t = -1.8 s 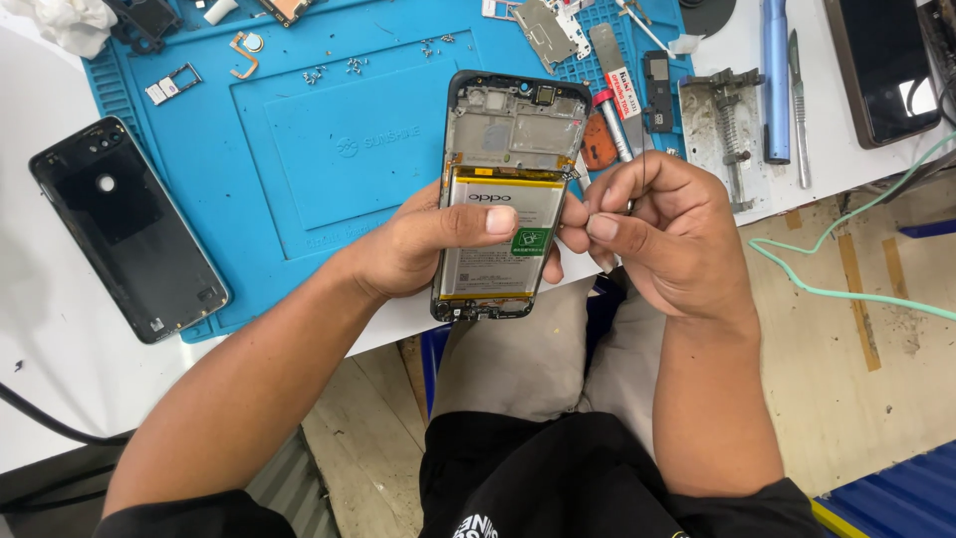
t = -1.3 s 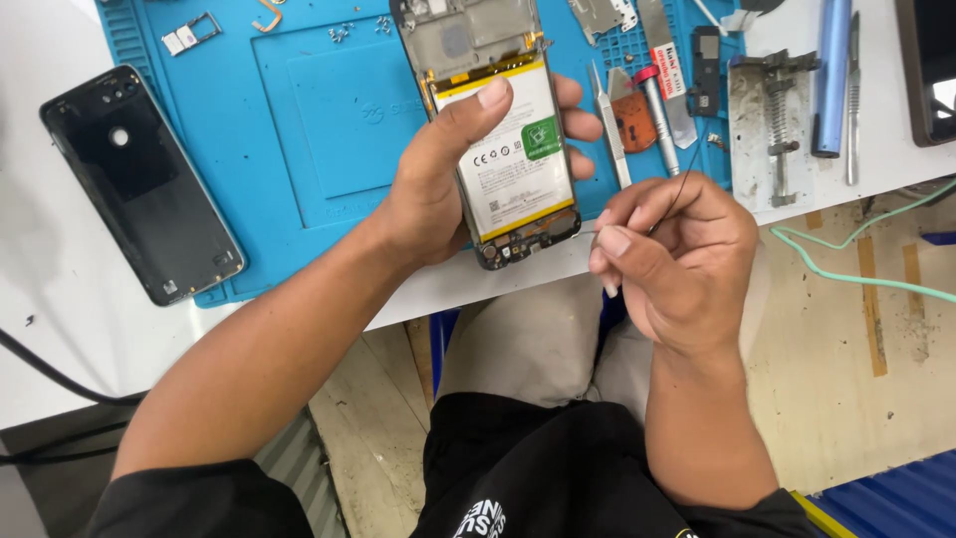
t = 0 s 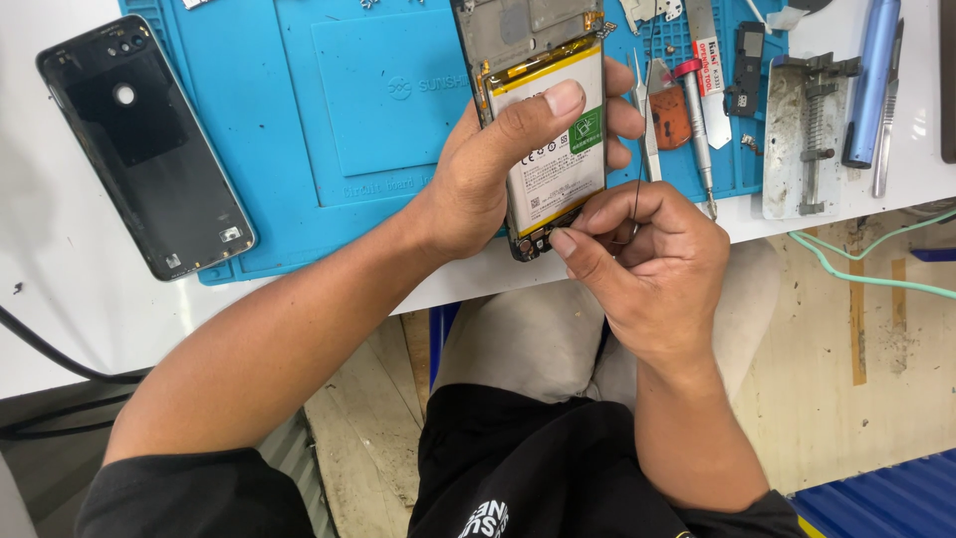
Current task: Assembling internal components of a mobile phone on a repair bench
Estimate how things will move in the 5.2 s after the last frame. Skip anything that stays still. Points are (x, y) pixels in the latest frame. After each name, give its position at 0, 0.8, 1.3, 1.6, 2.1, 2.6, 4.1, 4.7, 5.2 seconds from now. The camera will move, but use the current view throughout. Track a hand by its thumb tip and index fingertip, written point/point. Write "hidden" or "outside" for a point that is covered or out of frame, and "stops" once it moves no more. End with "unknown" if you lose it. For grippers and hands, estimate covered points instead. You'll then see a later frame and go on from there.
opened phone chassis with battery: (542, 102) (537, 98) (536, 96) (536, 95) (537, 97) (543, 99) (527, 87) (536, 92) (546, 100)
thin black antenna cable: (638, 187) (640, 183) (637, 181) (637, 180) (633, 177) (626, 176) (617, 157) (662, 168) (673, 167)
left hand: (569, 96)/(627, 84) (566, 94)/(621, 82) (565, 96)/(620, 78) (565, 91)/(618, 79) (568, 99)/(621, 75) (571, 105)/(620, 80) (543, 83)/(604, 69) (541, 71)/(622, 77) (554, 81)/(629, 98)
right hand: (557, 234)/(595, 229) (560, 238)/(601, 233) (557, 228)/(596, 229) (559, 230)/(599, 228) (554, 226)/(596, 227) (544, 223)/(586, 223) (536, 215)/(578, 215) (593, 228)/(611, 207) (592, 204)/(613, 188)

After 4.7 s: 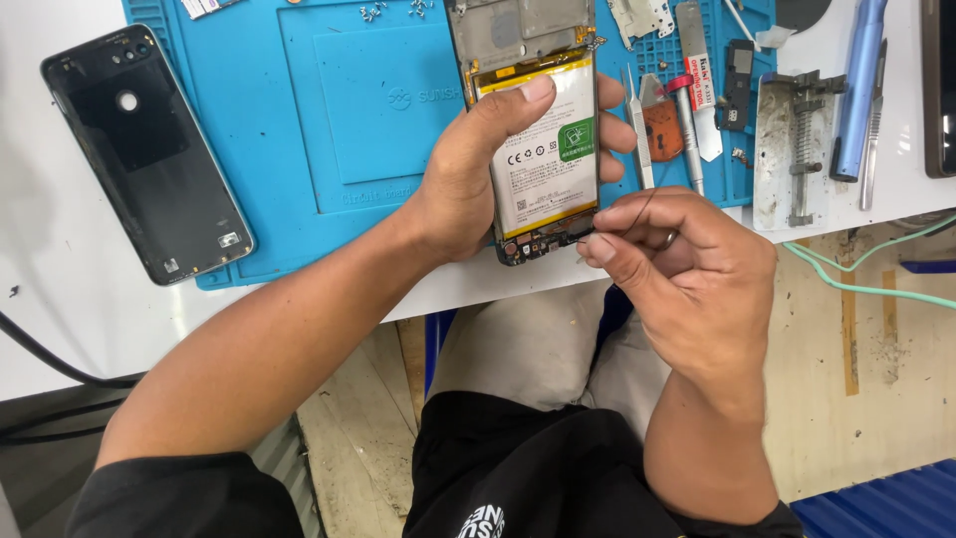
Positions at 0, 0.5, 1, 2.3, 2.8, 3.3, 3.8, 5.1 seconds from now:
opened phone chassis with battery: (535, 108) (545, 115) (551, 122) (473, 59) (468, 58) (469, 74) (469, 63) (477, 73)
thin black antenna cable: (657, 182) (667, 182) (663, 177) (449, 55) (454, 85) (476, 162) (474, 155) (467, 146)
black plastic speaker module: hidden hidden hidden (571, 199) (585, 211) (549, 188) (548, 181) (547, 197)
left hand: (540, 89)/(618, 94) (553, 98)/(625, 114) (565, 107)/(626, 124) outside/(554, 12) (434, 15)/(550, 3) (454, 80)/(547, 17) (448, 69)/(540, 17) (443, 59)/(555, 29)
right hand: (590, 239)/(608, 220) (589, 217)/(609, 202) (586, 213)/(610, 193) (562, 204)/(599, 182) (591, 227)/(616, 152) (556, 206)/(588, 166) (557, 192)/(590, 155) (557, 205)/(565, 174)

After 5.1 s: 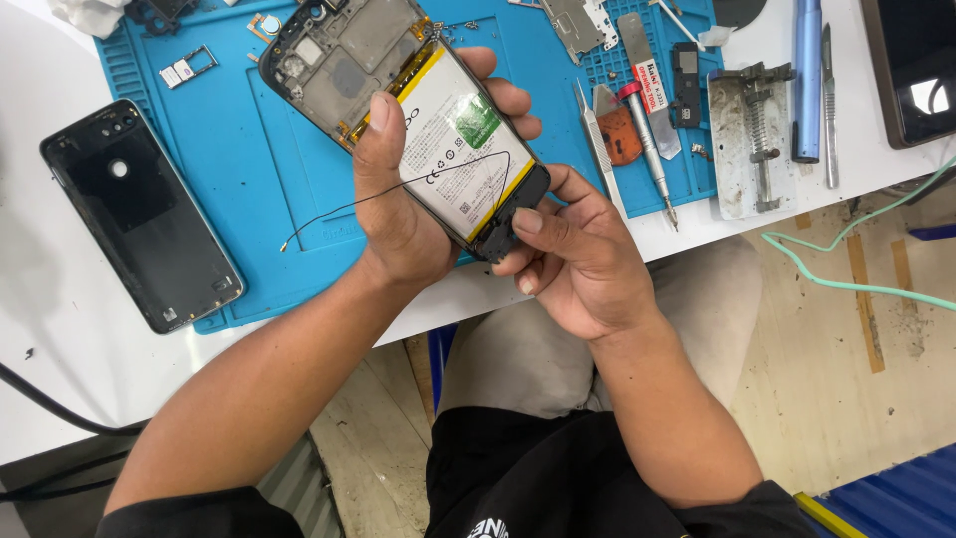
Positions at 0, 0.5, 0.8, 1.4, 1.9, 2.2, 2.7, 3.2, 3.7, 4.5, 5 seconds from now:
opened phone chassis with battery: (418, 114) (416, 120) (418, 126) (441, 114) (491, 87) (496, 85) (473, 98) (452, 111) (457, 116) (431, 111) (436, 106)
thin black antenna cable: (418, 179) (419, 180) (420, 179) (436, 161) (492, 113) (498, 110) (472, 125) (449, 125) (454, 131) (433, 125) (433, 117)
black plastic speaker module: (511, 214) (513, 214) (512, 216) (516, 217) (558, 201) (561, 199) (545, 212) (515, 216) (515, 217) (497, 210) (489, 210)
left hand: (382, 107)/(487, 66) (384, 110)/(487, 68) (387, 109)/(488, 71) (411, 90)/(515, 71) (520, 226)/(583, 92) (547, 215)/(604, 136) (516, 204)/(553, 53) (494, 195)/(520, 76) (497, 195)/(518, 86) (476, 177)/(500, 95) (474, 179)/(497, 90)
right hand: (519, 221)/(527, 190) (527, 207)/(533, 197) (526, 204)/(536, 200) (529, 210)/(533, 171) (572, 190)/(566, 147) (573, 187)/(567, 142) (556, 200)/(547, 162) (509, 244)/(515, 169) (495, 250)/(509, 167) (483, 238)/(501, 146) (475, 238)/(487, 153)

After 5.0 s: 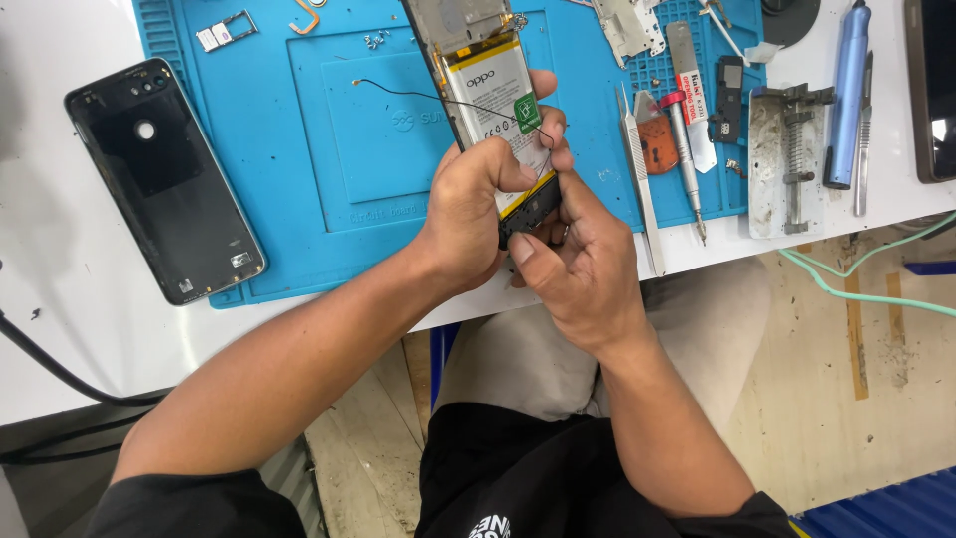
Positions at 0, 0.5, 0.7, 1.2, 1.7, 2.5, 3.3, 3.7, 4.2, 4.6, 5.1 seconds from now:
opened phone chassis with battery: (488, 96) (492, 93) (492, 95) (515, 92) (560, 79) (551, 87) (565, 98) (560, 96) (569, 100) (570, 97) (560, 92)
thin black antenna cable: (484, 108) (492, 100) (492, 99) (509, 115) (549, 103) (552, 118) (563, 138) (629, 120) (596, 102) (589, 99) (584, 94)
black plastic speaker module: (530, 208) (524, 210) (525, 209) (554, 224) (588, 212) stops
left hand: (519, 174)/(551, 85) (517, 181)/(551, 84) (518, 176)/(555, 83) (539, 187)/(617, 92) (566, 225)/(643, 94) (569, 218)/(638, 105) (576, 219)/(641, 114) (575, 216)/(633, 105) (573, 226)/(636, 122) (576, 218)/(630, 116) (577, 218)/(626, 118)
right hand: (518, 236)/(532, 149) (526, 224)/(523, 226) (529, 223)/(518, 215) (599, 215)/(566, 197) (620, 211)/(583, 180) (618, 215)/(582, 181) (618, 173)/(623, 171) (631, 165)/(638, 161) (640, 173)/(635, 179) (632, 175)/(633, 174) (644, 165)/(636, 176)

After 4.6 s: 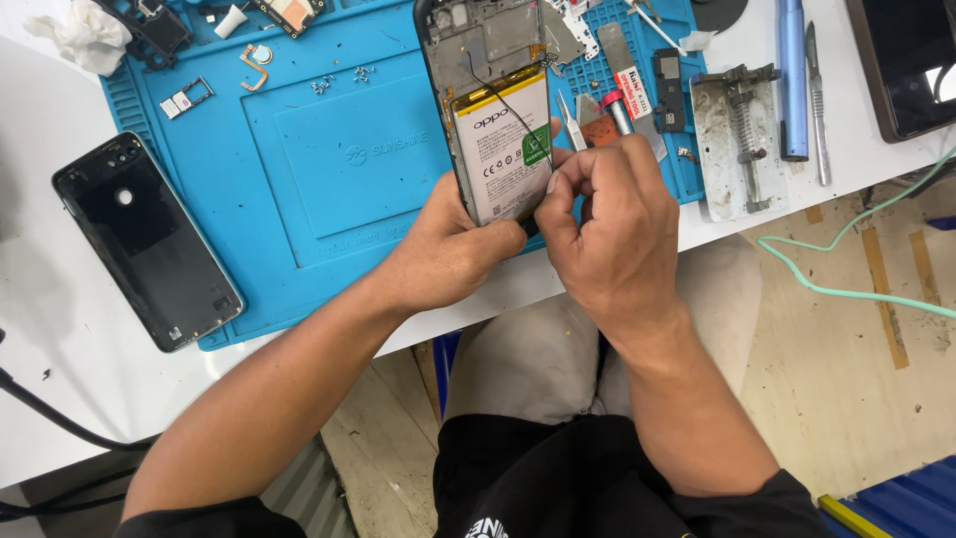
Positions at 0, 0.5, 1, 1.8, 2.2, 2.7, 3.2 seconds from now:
opened phone chassis with battery: (496, 117) (487, 113) (495, 116) (479, 114) (476, 114) (471, 114) (479, 112)
thin black antenna cable: (517, 115) (510, 111) (511, 118) (536, 110) (540, 119) (551, 119) (603, 123)
black plastic speaker module: (529, 226) (533, 221) (531, 225) (516, 229) (514, 227) (506, 230) (520, 228)
left hand: (520, 228)/(556, 126) (522, 228)/(555, 128) (521, 230)/(563, 132) (505, 210)/(544, 131) (507, 207)/(540, 131) (501, 207)/(531, 136) (514, 219)/(545, 135)
right hand: (570, 180)/(570, 180) (574, 171)/(572, 181) (550, 161)/(557, 159) (567, 184)/(573, 174) (581, 186)/(580, 174) (554, 205)/(584, 147) (556, 198)/(585, 153)

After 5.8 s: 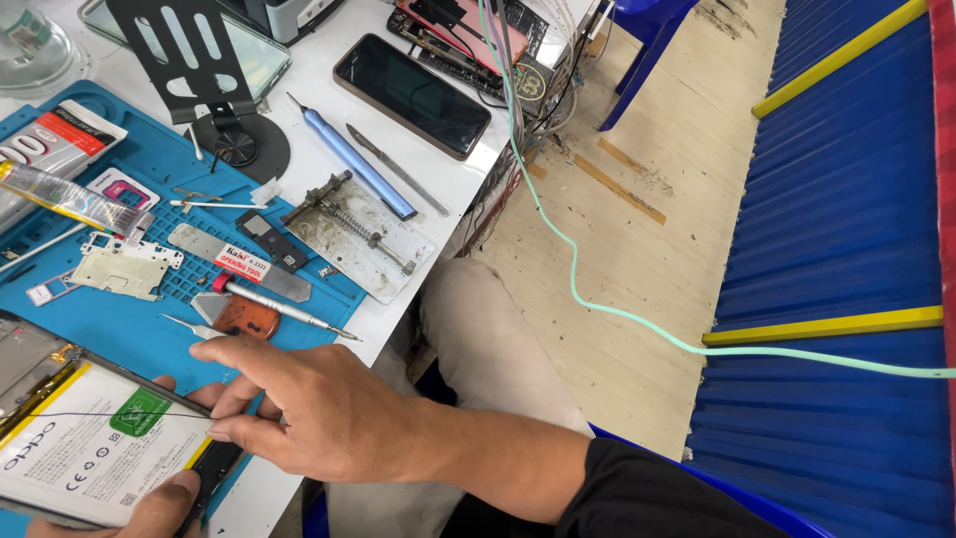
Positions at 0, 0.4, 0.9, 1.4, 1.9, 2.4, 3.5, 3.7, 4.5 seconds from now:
opened phone chassis with battery: hidden hidden hidden (49, 447) outside (11, 464) (45, 436) stops
thin black antenna cable: (108, 414) (101, 413) (87, 444) (75, 438) (54, 426) (92, 409) (106, 406) stops
black plastic speaker module: hidden hidden hidden (198, 470) (175, 484) (175, 498) (192, 485) (193, 484) (197, 475)
right hand: (220, 433)/(197, 358) (221, 435)/(198, 358) (215, 434)/(197, 350) (207, 438)/(199, 363) (213, 426)/(209, 401) (209, 444)/(212, 426) (215, 447)/(221, 429) stops

